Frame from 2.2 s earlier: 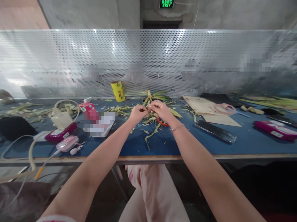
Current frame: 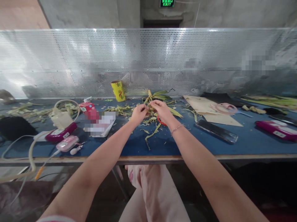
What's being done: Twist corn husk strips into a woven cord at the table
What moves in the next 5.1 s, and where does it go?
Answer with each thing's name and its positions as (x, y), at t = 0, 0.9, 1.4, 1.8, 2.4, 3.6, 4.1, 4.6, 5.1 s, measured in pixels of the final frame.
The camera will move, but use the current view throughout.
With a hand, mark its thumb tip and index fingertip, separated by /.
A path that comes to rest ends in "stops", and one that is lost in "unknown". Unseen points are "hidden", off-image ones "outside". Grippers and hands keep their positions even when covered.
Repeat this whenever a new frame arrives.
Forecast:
left hand: (150, 108)/(148, 112) (151, 111)/(148, 107) (151, 109)/(149, 106) (153, 110)/(149, 107) (151, 108)/(147, 106) (152, 110)/(148, 106) (148, 103)/(149, 107) (145, 103)/(146, 109) (144, 103)/(145, 110)

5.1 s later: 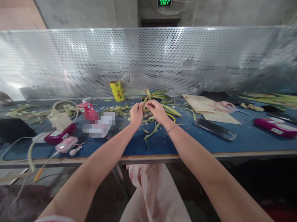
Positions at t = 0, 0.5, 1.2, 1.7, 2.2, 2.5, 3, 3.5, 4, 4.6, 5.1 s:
right hand: (146, 105)/(145, 106) (145, 106)/(145, 108) (143, 107)/(142, 108) (144, 106)/(143, 108) (145, 107)/(143, 108) (146, 104)/(144, 105) (147, 102)/(147, 108) (148, 102)/(149, 107) (152, 99)/(151, 104) (150, 100)/(148, 103) (149, 101)/(149, 107)

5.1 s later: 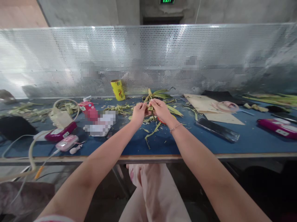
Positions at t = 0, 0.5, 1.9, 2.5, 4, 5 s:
left hand: (147, 102)/(146, 107) (145, 102)/(145, 108) (140, 100)/(141, 108) (143, 100)/(142, 108) (144, 98)/(142, 107) (148, 100)/(147, 107)

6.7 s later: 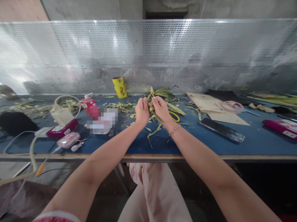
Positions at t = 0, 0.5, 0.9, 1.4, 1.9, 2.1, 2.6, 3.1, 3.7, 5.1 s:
woven corn husk cord: (150, 105) (147, 101) (150, 99) (151, 98) (149, 98) (149, 98) (146, 101) (128, 92) (125, 82) (148, 108)
left hand: (148, 97)/(146, 106) (144, 98)/(144, 104) (145, 96)/(147, 101) (153, 102)/(151, 100) (149, 101)/(146, 98) (149, 102)/(145, 100) (149, 104)/(144, 103) (131, 92)/(128, 96) (130, 89)/(122, 91) (150, 105)/(148, 108)
right hand: (153, 97)/(153, 105) (149, 103)/(148, 101) (149, 103)/(151, 97) (152, 99)/(153, 96) (154, 99)/(155, 94) (153, 99)/(154, 97) (154, 102)/(153, 102) (157, 154)/(150, 141) (254, 195)/(233, 177) (149, 107)/(149, 111)

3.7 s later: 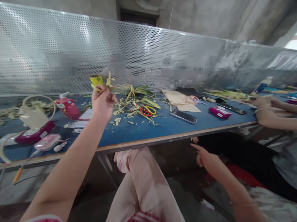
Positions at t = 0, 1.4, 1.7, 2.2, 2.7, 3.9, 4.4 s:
woven corn husk cord: (107, 84) (129, 105) (130, 105) (129, 102) stops
left hand: (112, 89)/(104, 91) (130, 103)/(128, 106) (131, 104)/(129, 107) (126, 99)/(125, 101) (126, 100)/(124, 102) (133, 105)/(131, 102) (131, 103)/(130, 100)
right hand: (199, 155)/(190, 148) (129, 105)/(130, 108) (130, 105)/(130, 104) (132, 101)/(133, 102) unknown

